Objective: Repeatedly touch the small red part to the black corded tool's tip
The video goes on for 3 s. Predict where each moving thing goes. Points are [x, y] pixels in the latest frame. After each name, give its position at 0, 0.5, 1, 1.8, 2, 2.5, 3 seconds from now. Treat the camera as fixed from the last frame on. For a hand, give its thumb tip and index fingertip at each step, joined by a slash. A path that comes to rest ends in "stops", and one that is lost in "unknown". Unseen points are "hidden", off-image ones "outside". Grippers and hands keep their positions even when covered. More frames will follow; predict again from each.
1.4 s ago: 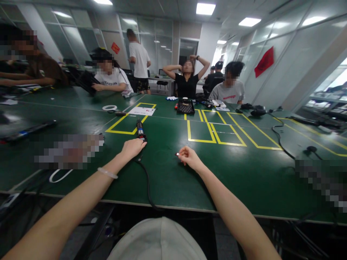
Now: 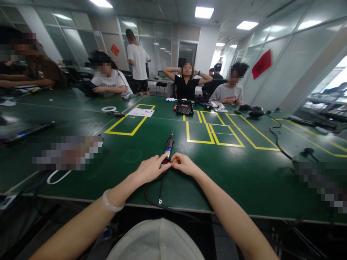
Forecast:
black corded electric screwdriver: [169, 149] [169, 147] [145, 132] [132, 127] [132, 127] [133, 126] [132, 129]
left hand: [169, 164]/[168, 153] [170, 165]/[171, 153] [148, 142]/[147, 133] [132, 137]/[129, 132] [133, 137]/[130, 132] [139, 129]/[138, 130] [173, 155]/[173, 151]
right hand: [172, 166]/[172, 163] [178, 165]/[172, 161] [179, 164]/[173, 161] [179, 163]/[173, 161] [179, 163]/[173, 161] [178, 163]/[173, 161] [177, 154]/[176, 158]

